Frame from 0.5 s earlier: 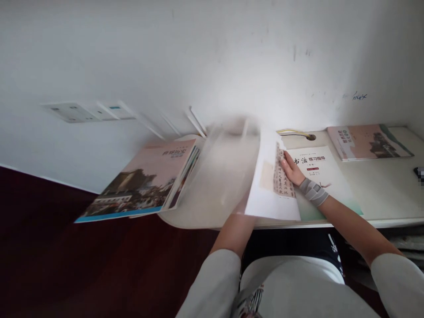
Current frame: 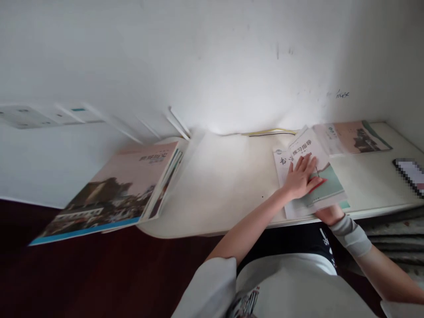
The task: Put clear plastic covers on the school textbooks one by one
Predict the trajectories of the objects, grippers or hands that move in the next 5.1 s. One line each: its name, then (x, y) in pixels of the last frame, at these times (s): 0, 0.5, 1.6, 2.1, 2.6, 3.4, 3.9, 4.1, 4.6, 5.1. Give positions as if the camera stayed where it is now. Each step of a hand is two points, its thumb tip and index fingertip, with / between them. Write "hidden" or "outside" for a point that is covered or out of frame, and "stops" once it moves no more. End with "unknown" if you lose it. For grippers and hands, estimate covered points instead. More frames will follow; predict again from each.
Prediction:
white and green calligraphy textbook: (308, 175) (309, 176) (301, 187) (299, 191) (298, 186) (297, 184) (299, 186) (299, 187) (299, 183) (298, 178)
clear plastic book cover: (308, 175) (309, 176) (308, 182) (304, 187) (303, 184) (303, 182) (303, 184) (304, 185) (303, 182) (300, 178)
left hand: (322, 179)/(316, 157) (299, 149)/(289, 140) (264, 174)/(260, 183) (263, 174)/(262, 182) (264, 173)/(262, 183) (256, 189)/(256, 196) (257, 188)/(256, 195) (256, 188)/(255, 197) (256, 189)/(255, 197) (291, 205)/(293, 200)

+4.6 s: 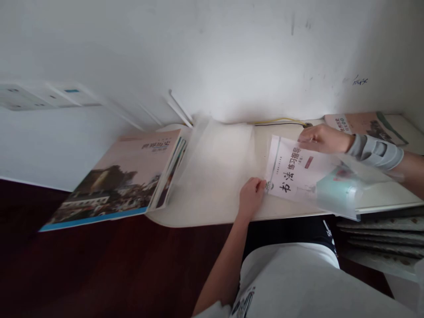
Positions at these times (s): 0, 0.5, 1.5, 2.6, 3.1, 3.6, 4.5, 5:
white and green calligraphy textbook: (310, 177) (308, 171) (311, 173) (303, 181) stops
clear plastic book cover: (314, 176) (310, 172) (311, 173) (303, 181) stops
left hand: (263, 182)/(262, 189) (300, 198)/(302, 194) (360, 218)/(358, 218) (273, 145)/(274, 147) (266, 147)/(265, 141) (291, 165)/(285, 154) (302, 190)/(299, 174) (287, 174)/(282, 162)

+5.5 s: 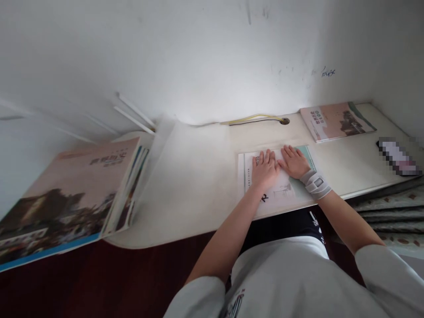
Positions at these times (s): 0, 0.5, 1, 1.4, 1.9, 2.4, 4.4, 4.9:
white and green calligraphy textbook: (281, 178) (282, 179) (279, 179) (280, 178) (282, 179) (281, 179) (335, 119) (338, 120)
clear plastic book cover: (281, 178) (282, 179) (279, 179) (280, 178) (282, 179) (281, 179) (335, 119) (338, 120)
left hand: (277, 163)/(272, 152) (249, 161)/(237, 154) (243, 150)/(235, 140) (244, 151)/(242, 151) (245, 153)/(242, 154) (253, 155)/(255, 156) (261, 162)/(262, 155) (228, 163)/(217, 154)
right hand: (279, 161)/(282, 150) (300, 155)/(303, 145) (282, 152)/(279, 144) (297, 146)/(295, 146) (309, 144)/(314, 150) (324, 177)/(331, 191) (344, 131)/(343, 134) (310, 148)/(306, 143)

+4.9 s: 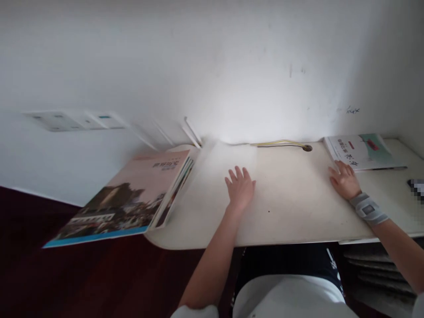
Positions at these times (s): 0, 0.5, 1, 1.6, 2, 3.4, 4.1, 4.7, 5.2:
clear plastic book cover: (215, 184) (217, 183) (291, 171) (280, 191) (281, 191) (294, 189) stops
pink world history textbook: (131, 194) (131, 194) (131, 194) (131, 194) (131, 194) (219, 132) (257, 191) stops
left hand: (254, 181)/(246, 171) (237, 185)/(240, 190) (273, 178)/(275, 177) (231, 197)/(230, 190) (231, 198)/(229, 194) (187, 173)/(189, 165) (235, 195)/(237, 192) (232, 203)/(226, 193) (245, 219)/(231, 211)
right hand: (332, 176)/(328, 170) (321, 188)/(317, 184) unknown

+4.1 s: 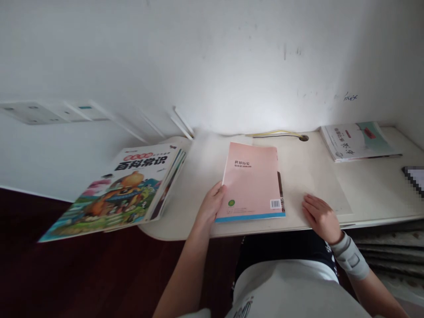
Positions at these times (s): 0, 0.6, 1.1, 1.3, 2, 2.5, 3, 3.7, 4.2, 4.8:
pink world history textbook: (252, 182) (256, 182) (254, 183) (254, 182) (256, 183) (256, 180) (257, 182) (265, 181) stops
left hand: (229, 187)/(232, 183) (227, 195)/(220, 185) (240, 210)/(226, 202) (240, 210)/(229, 202) (243, 209)/(237, 201) (253, 203)/(219, 201) (274, 201)/(284, 186) (300, 206)/(307, 202) (304, 210)/(315, 204) (300, 208)/(310, 203)
right hand: (305, 210)/(300, 205) (305, 210)/(300, 203) (282, 225)/(277, 211) (283, 224)/(277, 211) (283, 223)/(277, 211) (283, 223)/(277, 211) (282, 222)/(278, 213) (323, 210)/(320, 203) (326, 206)/(326, 196) (318, 206)/(324, 191)

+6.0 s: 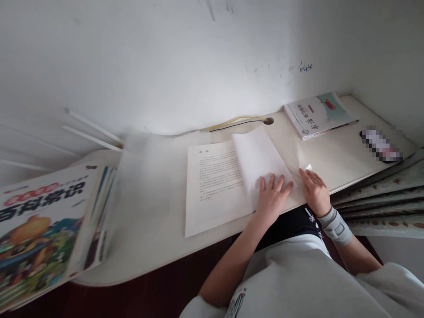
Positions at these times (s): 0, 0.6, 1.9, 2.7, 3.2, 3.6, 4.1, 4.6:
pink world history textbook: (235, 178) (238, 179) (235, 178) (238, 179) (240, 179) stops
left hand: (283, 193)/(292, 184) (291, 195)/(297, 186) (274, 197)/(284, 188) (285, 197)/(295, 189) (291, 199)/(297, 193) (289, 199)/(296, 189) (275, 200)/(285, 189) (278, 199)/(289, 188)
right hand: (308, 183)/(300, 170) (300, 181)/(296, 170) (300, 175)/(298, 175) (307, 177)/(303, 169) stops

